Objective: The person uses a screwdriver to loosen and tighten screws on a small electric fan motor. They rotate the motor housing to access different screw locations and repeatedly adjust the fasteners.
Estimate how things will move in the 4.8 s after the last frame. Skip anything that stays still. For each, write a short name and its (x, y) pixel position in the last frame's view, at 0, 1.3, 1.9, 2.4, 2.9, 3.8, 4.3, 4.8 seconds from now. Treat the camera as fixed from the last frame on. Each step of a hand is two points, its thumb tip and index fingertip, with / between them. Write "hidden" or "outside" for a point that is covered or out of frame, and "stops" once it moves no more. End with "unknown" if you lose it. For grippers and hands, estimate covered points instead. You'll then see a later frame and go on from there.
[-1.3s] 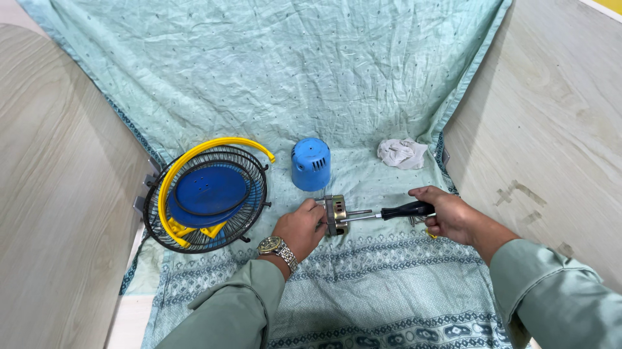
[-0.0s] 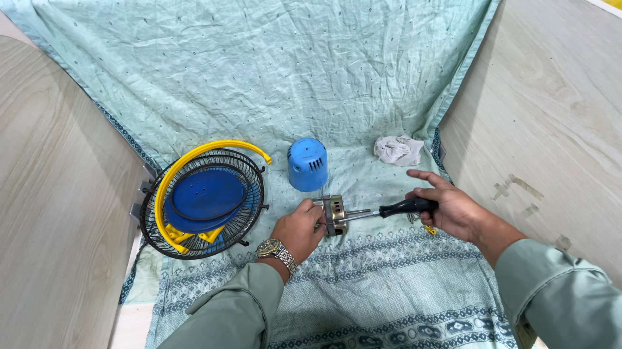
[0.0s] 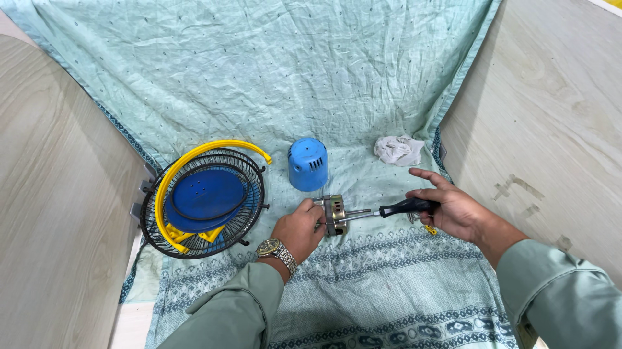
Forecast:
right hand: (419, 192)/(409, 174) (417, 205)/(407, 194) (421, 197)/(407, 198) (416, 207)/(406, 194) (416, 208)/(404, 189) (419, 202)/(406, 206) (416, 202)/(406, 193) (419, 207)/(407, 199)

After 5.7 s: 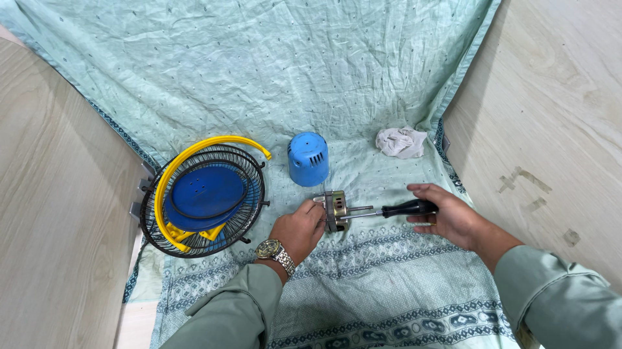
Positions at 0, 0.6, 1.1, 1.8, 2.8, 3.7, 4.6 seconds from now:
right hand: (423, 194)/(409, 192) (423, 189)/(410, 198) (424, 194)/(413, 182) (428, 187)/(412, 194) (425, 193)/(414, 179) (421, 184)/(408, 190) (417, 187)/(410, 192)

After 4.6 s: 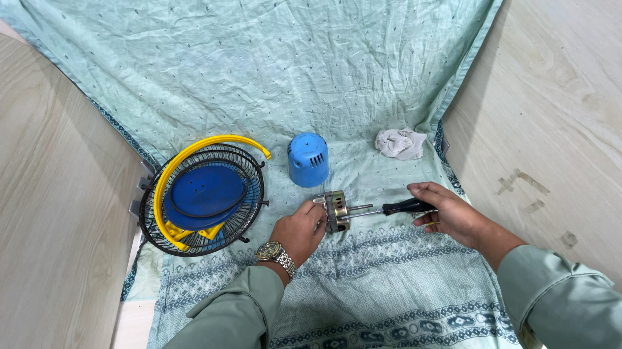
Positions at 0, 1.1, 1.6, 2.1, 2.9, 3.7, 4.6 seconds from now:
right hand: (416, 188)/(409, 193) (418, 191)/(410, 190) (420, 204)/(406, 186) (418, 198)/(410, 205) (420, 192)/(411, 199) (417, 196)/(406, 194) (420, 190)/(412, 193)

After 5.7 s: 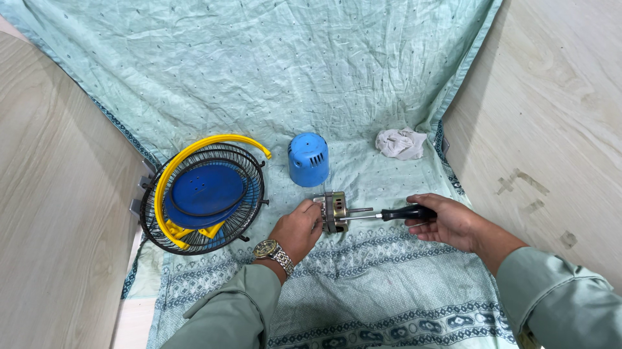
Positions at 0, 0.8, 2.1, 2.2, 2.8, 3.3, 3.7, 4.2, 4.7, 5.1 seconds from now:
left hand: (319, 224)/(319, 217) (320, 223)/(319, 217) (320, 222)/(319, 217) (320, 222)/(320, 216) (320, 222)/(320, 215) (319, 222)/(319, 216) (320, 222)/(319, 215) (323, 236)/(320, 216) (323, 221)/(320, 213) (320, 216)/(319, 211)
right hand: (421, 198)/(410, 204) (421, 200)/(414, 185) (419, 197)/(408, 187) (420, 191)/(407, 197) (418, 202)/(405, 201) (420, 196)/(399, 195) (418, 228)/(404, 200) (424, 205)/(409, 200) stops

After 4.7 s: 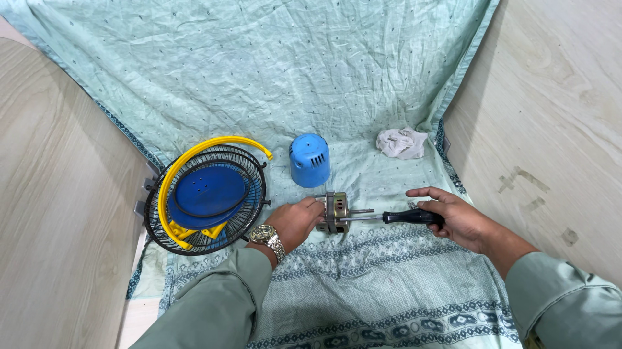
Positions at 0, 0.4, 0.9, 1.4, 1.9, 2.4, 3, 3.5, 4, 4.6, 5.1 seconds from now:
black-handled screwdriver: (394, 217) (393, 217) (393, 217) (392, 219) (403, 226) (406, 244) (400, 250) (395, 255) stops
left hand: (321, 221)/(319, 214) (319, 216)/(318, 211) (317, 221)/(318, 213) (319, 219)/(317, 213) (290, 245)/(290, 237) (297, 228)/(299, 223) (299, 217)/(304, 213) (314, 227)/(319, 222) (318, 215)/(320, 210) (341, 207)/(340, 194) (349, 207)/(345, 201)
right hand: (421, 204)/(406, 198) (420, 204)/(405, 199) (420, 204)/(405, 199) (420, 209)/(405, 204) (432, 217)/(415, 210) (433, 240)/(420, 231) (350, 228)/(349, 216) (338, 225)/(339, 215) (409, 223)/(410, 218) (415, 211)/(413, 208) (348, 224)/(350, 219)

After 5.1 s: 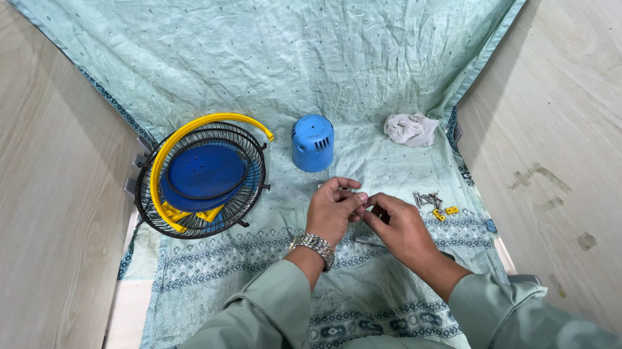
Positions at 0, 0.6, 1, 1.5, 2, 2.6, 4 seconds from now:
black-handled screwdriver: (374, 243) (374, 243) (374, 243) (374, 243) (374, 243) (374, 243) (423, 226)
metal fan motor: (344, 199) (343, 199) (342, 199) (340, 198) (345, 193) (342, 205) (353, 213)
left hand: (364, 196)/(359, 189) (374, 191)/(377, 187) (333, 176)/(335, 175) (329, 182)/(330, 180) (332, 183)/(330, 184) (331, 221)/(331, 198) (346, 230)/(342, 223)
right hand: (363, 215)/(365, 209) (399, 196)/(398, 197) (435, 197)/(437, 196) (357, 200)/(357, 199) (364, 185)/(362, 188) (360, 203)/(362, 202) (438, 231)/(431, 222)

